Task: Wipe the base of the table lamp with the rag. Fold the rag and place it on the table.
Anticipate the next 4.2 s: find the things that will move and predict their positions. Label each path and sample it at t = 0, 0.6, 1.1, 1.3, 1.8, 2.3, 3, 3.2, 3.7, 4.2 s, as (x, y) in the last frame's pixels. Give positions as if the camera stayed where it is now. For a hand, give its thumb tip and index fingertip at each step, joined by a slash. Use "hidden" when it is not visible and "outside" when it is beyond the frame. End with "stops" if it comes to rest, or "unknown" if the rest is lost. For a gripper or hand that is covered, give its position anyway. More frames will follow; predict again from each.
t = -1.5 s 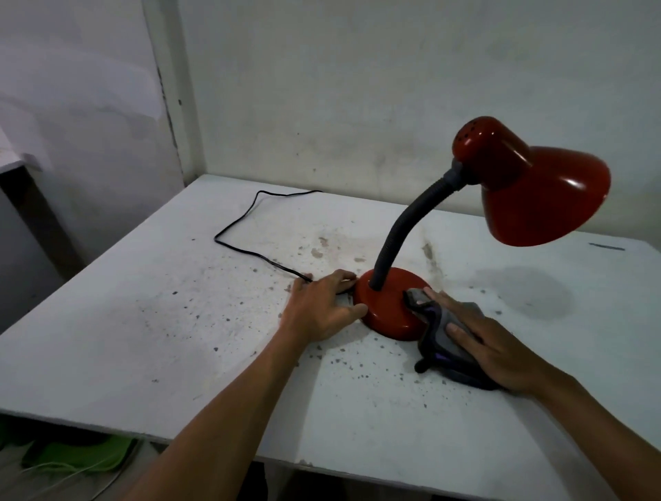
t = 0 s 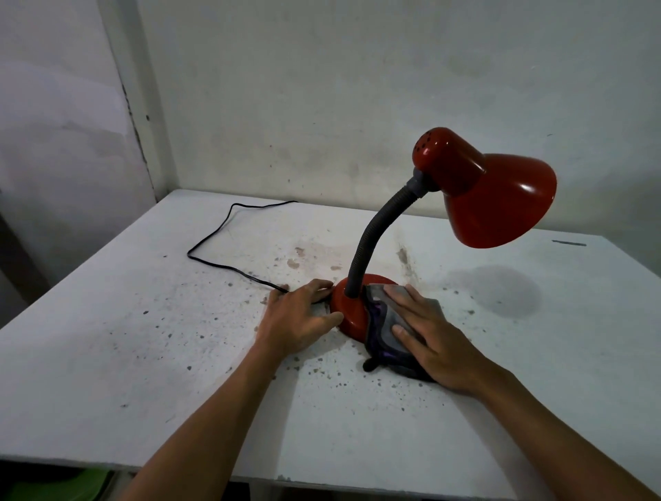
gray rag with dark trim: (401, 331) (392, 314) (385, 348) (369, 350) (374, 296) outside outside outside outside outside
left hand: (344, 311)/(333, 279) (343, 311)/(333, 280) (343, 308)/(334, 286) (354, 328)/(337, 300) (333, 264)/(320, 246) outside outside outside outside outside/(617, 261)
right hand: (393, 325)/(382, 291) (379, 301)/(375, 272) (385, 315)/(383, 295) (380, 322)/(389, 295) (404, 264)/(389, 252) (496, 3)/outside outside outside outside outside

